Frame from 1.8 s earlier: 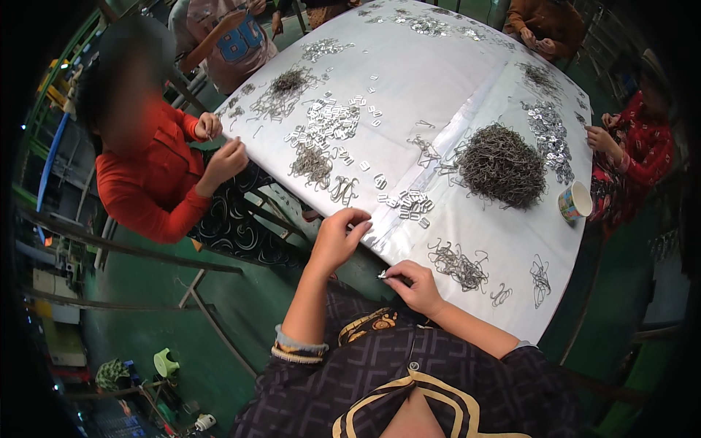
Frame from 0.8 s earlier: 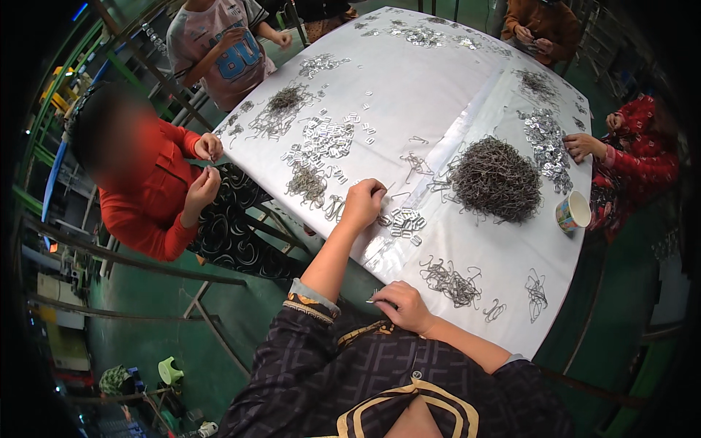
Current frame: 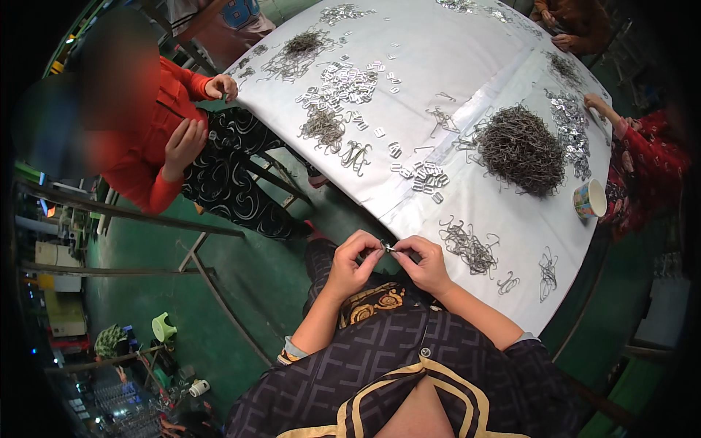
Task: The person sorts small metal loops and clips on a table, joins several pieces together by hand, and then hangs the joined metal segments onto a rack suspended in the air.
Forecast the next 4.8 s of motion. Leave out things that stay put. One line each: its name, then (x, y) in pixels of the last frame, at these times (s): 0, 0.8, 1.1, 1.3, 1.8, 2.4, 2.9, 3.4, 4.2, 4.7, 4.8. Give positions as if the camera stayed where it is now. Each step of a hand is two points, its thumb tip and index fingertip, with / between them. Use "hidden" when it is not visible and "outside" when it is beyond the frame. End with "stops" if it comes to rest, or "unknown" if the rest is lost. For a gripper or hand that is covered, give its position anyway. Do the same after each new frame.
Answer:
flat silver slotted clip: hidden (437, 198) (442, 196) (437, 193) (397, 236) hidden hidden hidden hidden hidden hidden
left hand: (379, 253)/(378, 251) (380, 249)/(381, 242) (380, 249)/(381, 246) (380, 251)/(381, 246) (389, 250)/(391, 244) (378, 251)/(381, 244) (414, 153)/(413, 154) (414, 155)/(412, 152) (382, 239)/(380, 236) stops
right hand: (397, 254)/(397, 248) (403, 248)/(404, 239) (438, 203)/(443, 192) (435, 203)/(438, 193) (403, 237)/(400, 231) (398, 248)/(394, 241) (392, 252)/(388, 245) (392, 251)/(389, 242) (402, 242)/(404, 225) stops

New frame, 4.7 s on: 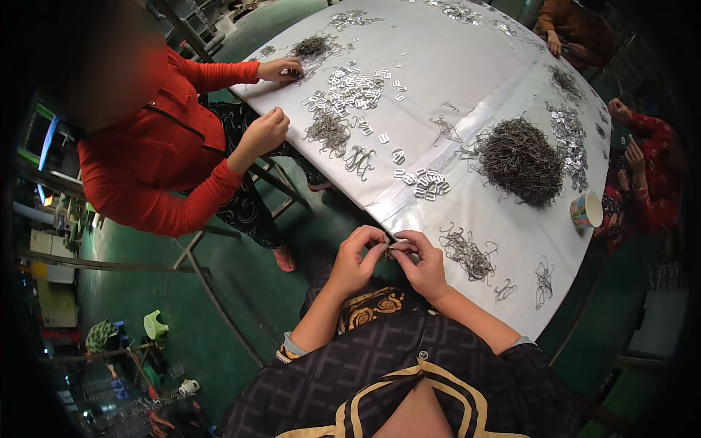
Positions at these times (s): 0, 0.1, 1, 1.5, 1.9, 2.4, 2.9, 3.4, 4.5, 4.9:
flat silver slotted clip: hidden hidden (432, 180) (408, 222) (398, 237) hidden hidden hidden hidden hidden
left hand: (383, 246)/(384, 240) (382, 247)/(384, 242) (381, 251)/(382, 246) (394, 245)/(395, 240) (389, 250)/(390, 245) (396, 182)/(396, 179) (430, 144)/(429, 144) (418, 165)/(417, 163) (396, 200)/(392, 200) (396, 203)/(392, 202)
right hand: (395, 252)/(398, 233) (398, 249)/(400, 233) (433, 181)/(437, 174) (411, 225)/(407, 216) (405, 239)/(400, 231) (396, 253)/(391, 245) stops

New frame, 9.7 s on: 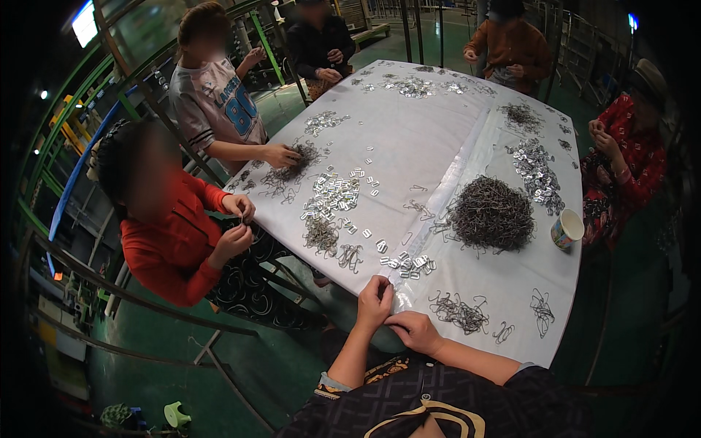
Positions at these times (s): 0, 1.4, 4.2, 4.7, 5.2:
left hand: (390, 287)/(386, 285) (381, 318)/(379, 318) (369, 327)/(370, 324) (374, 327)/(375, 324) (384, 324)/(384, 320)
right hand: (391, 327)/(388, 322) (396, 323)/(393, 309) unknown

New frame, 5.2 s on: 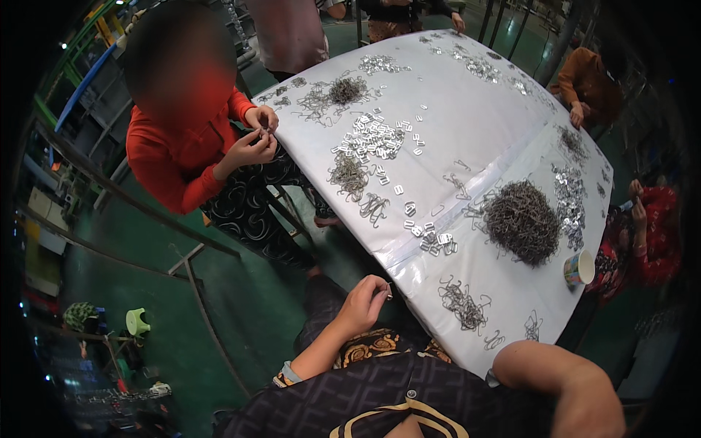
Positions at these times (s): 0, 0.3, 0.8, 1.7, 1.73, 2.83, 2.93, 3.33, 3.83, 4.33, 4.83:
left hand: (384, 292)/(384, 287) (380, 293)/(382, 289) (381, 294)/(382, 291) (388, 293)/(387, 288) (387, 294)/(386, 288) (382, 300)/(383, 293) (381, 300)/(383, 292) (400, 235)/(400, 231) (430, 213)/(430, 211) (379, 269)/(376, 266) (376, 294)/(373, 290)

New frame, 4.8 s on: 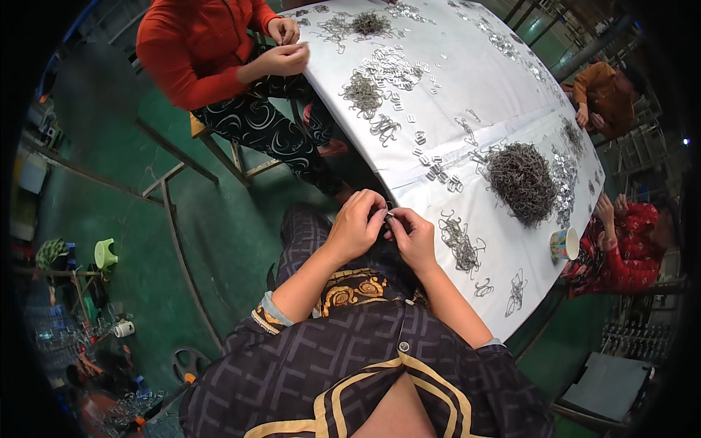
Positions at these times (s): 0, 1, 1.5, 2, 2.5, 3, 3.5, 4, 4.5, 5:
flat silver slotted clip: hidden (456, 181) (415, 204) hidden hidden hidden hidden hidden hidden hidden
left hand: (382, 212)/(379, 208) (378, 210)/(379, 207) (390, 216)/(392, 211) (386, 224)/(389, 217) (449, 142)/(457, 137) (438, 145)/(443, 146) (458, 153)/(454, 154) (443, 154)/(440, 150) (388, 218)/(386, 213) (394, 216)/(392, 212)
right hand: (390, 218)/(388, 215) (451, 182)/(455, 178) (417, 206)/(418, 206) (404, 222)/(406, 217) (393, 232)/(397, 225) (393, 231)/(398, 226) (396, 232)/(398, 225) (395, 229)/(397, 222) (399, 226)/(403, 220) (399, 224)/(403, 219)

